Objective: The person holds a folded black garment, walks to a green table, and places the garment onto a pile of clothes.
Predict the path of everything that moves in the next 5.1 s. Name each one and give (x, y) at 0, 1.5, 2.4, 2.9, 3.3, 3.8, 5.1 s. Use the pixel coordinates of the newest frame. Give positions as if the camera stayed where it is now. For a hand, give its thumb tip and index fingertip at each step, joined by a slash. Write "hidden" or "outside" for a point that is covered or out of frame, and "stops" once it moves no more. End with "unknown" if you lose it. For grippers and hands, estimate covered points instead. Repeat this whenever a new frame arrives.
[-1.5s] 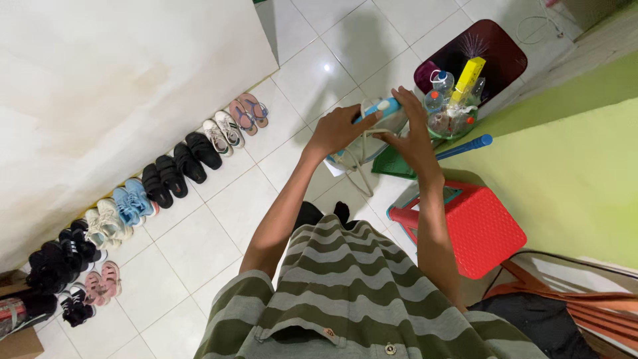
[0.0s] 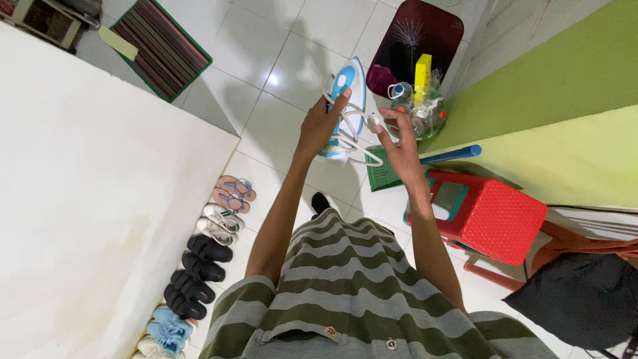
blue and white clothes iron: (344, 108) (545, 190) (556, 287) (514, 319) (494, 312) (506, 291) (543, 152)
left hand: (347, 94)/(341, 100) (565, 195)/(550, 196) (558, 301)/(546, 298) (529, 302)/(555, 307) (483, 298)/(512, 322) (500, 266)/(527, 278) (527, 139)/(543, 120)
right hand: (376, 128)/(381, 110) (525, 217)/(585, 224) (531, 301)/(551, 335) (480, 326)/outside (469, 310)/(496, 350) (489, 298)/(517, 335) (568, 187)/(592, 181)

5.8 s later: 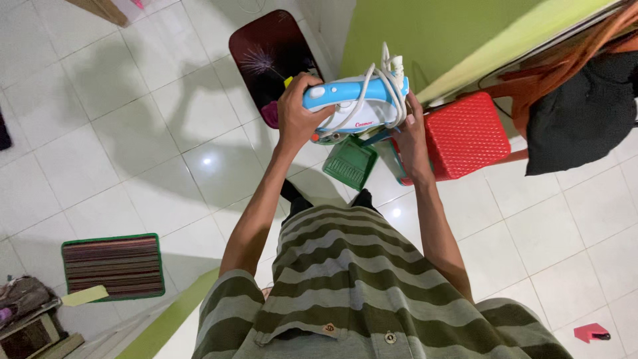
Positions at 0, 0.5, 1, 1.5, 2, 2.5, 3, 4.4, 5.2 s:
blue and white clothes iron: (353, 102) (271, 81) (214, 76) (172, 67) (153, 30) outside outside outside outside
left hand: (332, 103)/(318, 84) (248, 85)/(228, 69) (188, 82)/(165, 69) (154, 79)/(127, 66) (136, 42)/(109, 27) outside outside outside outside
right hand: (411, 115)/(407, 90) (318, 95)/(329, 70) (261, 89)/(275, 59) (223, 53)/(223, 31) (185, 0)/outside outside outside outside outside

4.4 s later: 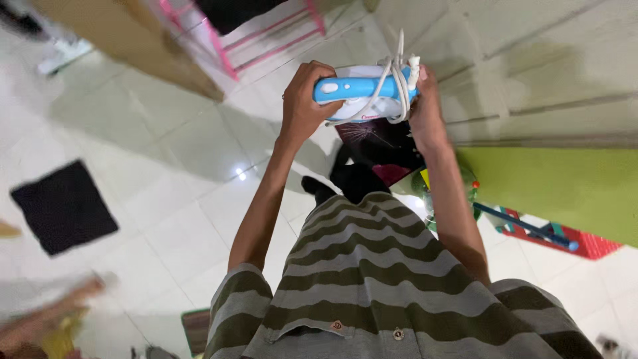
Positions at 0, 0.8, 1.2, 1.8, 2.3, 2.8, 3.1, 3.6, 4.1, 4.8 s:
blue and white clothes iron: (361, 92) (413, 20) (357, 2) outside (70, 44) outside outside outside outside outside
left hand: (341, 97)/(331, 79) outside outside outside outside/(22, 57) outside outside outside outside outside
right hand: (426, 71)/(411, 62) (504, 15)/(494, 4) outside outside outside outside outside outside outside outside

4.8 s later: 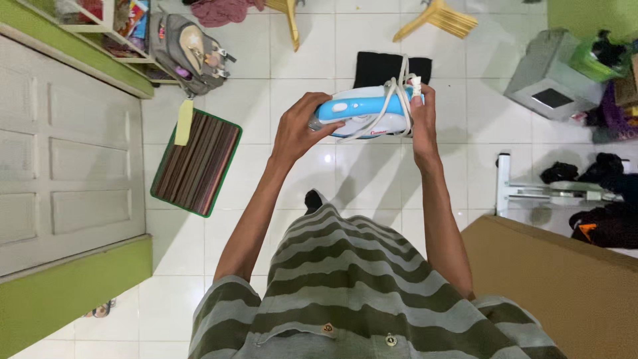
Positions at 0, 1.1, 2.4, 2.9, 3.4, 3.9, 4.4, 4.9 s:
blue and white clothes iron: (366, 112) (271, 23) outside outside outside outside outside outside
left hand: (342, 124)/(328, 99) (231, 23)/outside outside outside outside outside outside outside
right hand: (419, 96)/(411, 85) outside outside outside outside outside outside outside

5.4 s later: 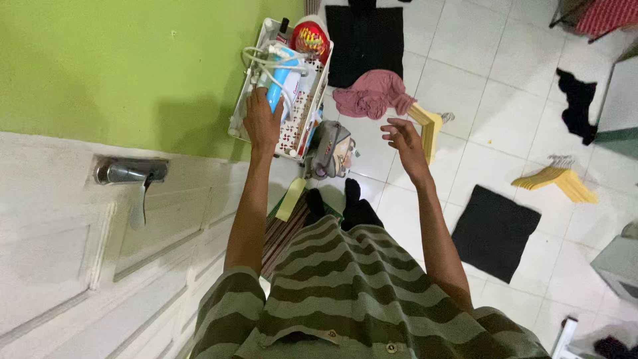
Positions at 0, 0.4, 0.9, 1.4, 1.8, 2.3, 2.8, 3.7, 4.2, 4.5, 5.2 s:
left hand: (282, 100)/(269, 95) (284, 103)/(270, 101) (286, 108)/(276, 86) (357, 113)/(364, 110) (425, 114)/(432, 107) (503, 132)/(507, 131) (567, 139)/(569, 139) outside outside outside outside
right hand: (393, 130)/(389, 122) (396, 136)/(391, 125) (413, 138)/(410, 129) (462, 153)/(457, 145) (531, 183)/(524, 175) (588, 220)/(578, 212) (637, 246)/(633, 239) outside outside outside outside

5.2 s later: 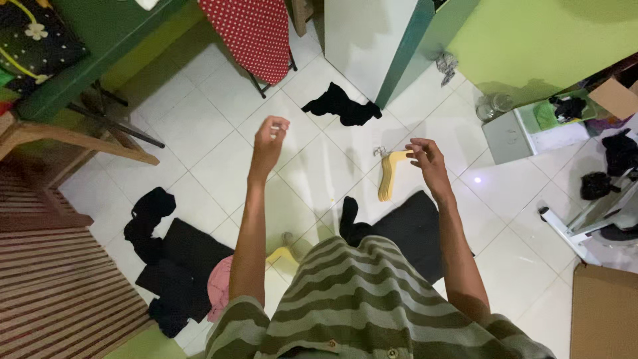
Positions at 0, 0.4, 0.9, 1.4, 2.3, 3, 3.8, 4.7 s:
small black garment: (342, 106) (342, 106) (342, 106) (342, 106) (342, 106) (342, 106) (340, 92) (359, 79)
left hand: (284, 126)/(286, 125) (309, 89)/(312, 90) (295, 66)/(297, 68) (266, 23)/(268, 23) (288, 60)/(290, 55) (311, 101)/(313, 98) (300, 116)/(301, 113) (344, 78)/(350, 82)
right hand: (416, 146)/(412, 141) (427, 110)/(423, 106) (424, 80)/(420, 79) (393, 62)/(393, 60) (357, 88)/(358, 87) (348, 127)/(349, 124) (334, 113)/(335, 115) (377, 95)/(372, 93)

